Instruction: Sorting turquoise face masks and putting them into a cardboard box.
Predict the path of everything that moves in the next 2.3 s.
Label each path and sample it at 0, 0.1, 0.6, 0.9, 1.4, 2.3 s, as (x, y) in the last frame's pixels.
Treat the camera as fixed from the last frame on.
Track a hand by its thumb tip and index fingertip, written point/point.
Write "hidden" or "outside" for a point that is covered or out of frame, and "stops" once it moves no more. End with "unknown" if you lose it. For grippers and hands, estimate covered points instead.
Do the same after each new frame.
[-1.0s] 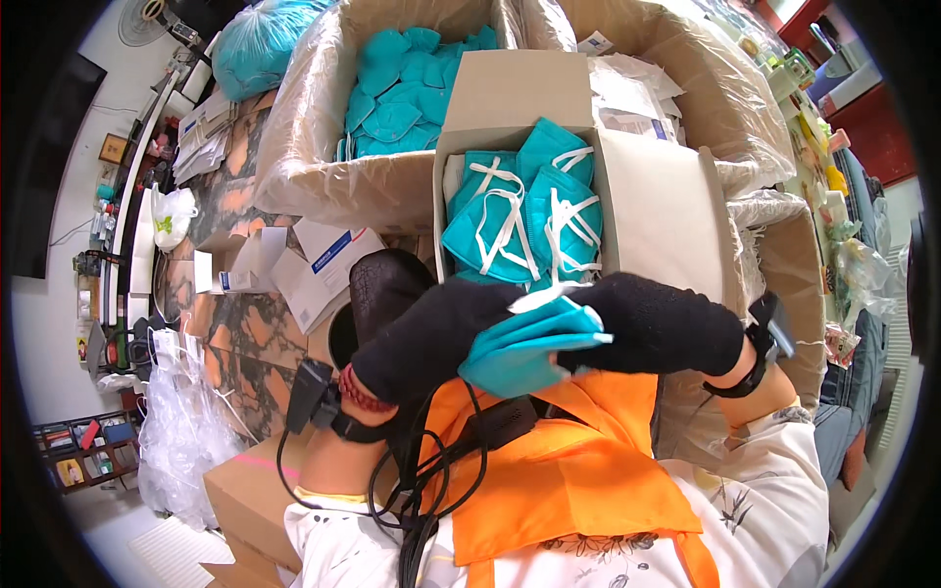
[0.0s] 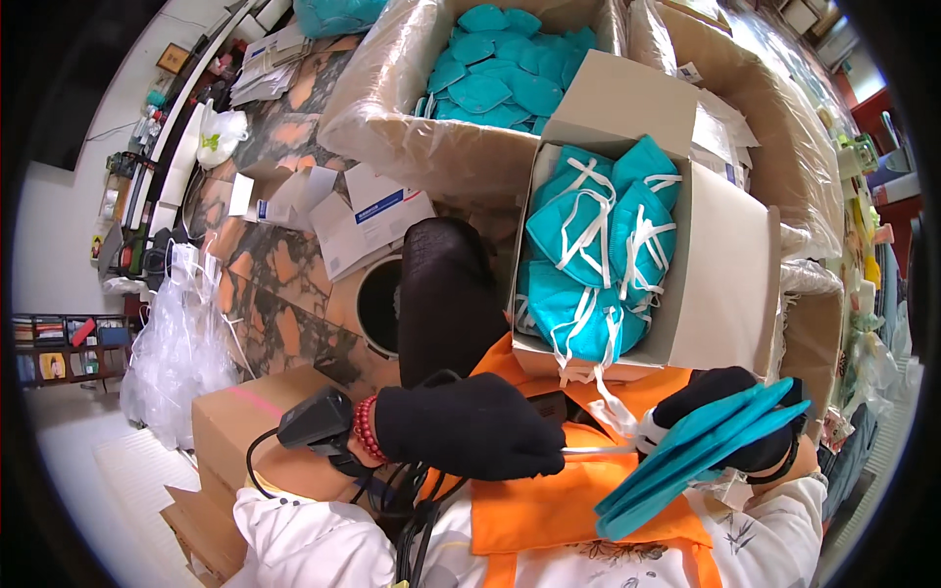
stack of turquoise face masks: (694, 450) (798, 320) (686, 199) (608, 266) (580, 238) (599, 302)
left hand: (541, 471)/(536, 458) (452, 398)/(447, 385) (396, 283)/(386, 269) (501, 231)/(516, 211) (545, 225)/(553, 214) (514, 192)/(496, 138)
right hand: (690, 478)/(662, 422) (822, 358)/(809, 304) (710, 242)/(693, 214) (631, 283)/(633, 276) (628, 292)/(648, 253) (625, 314)/(637, 296)

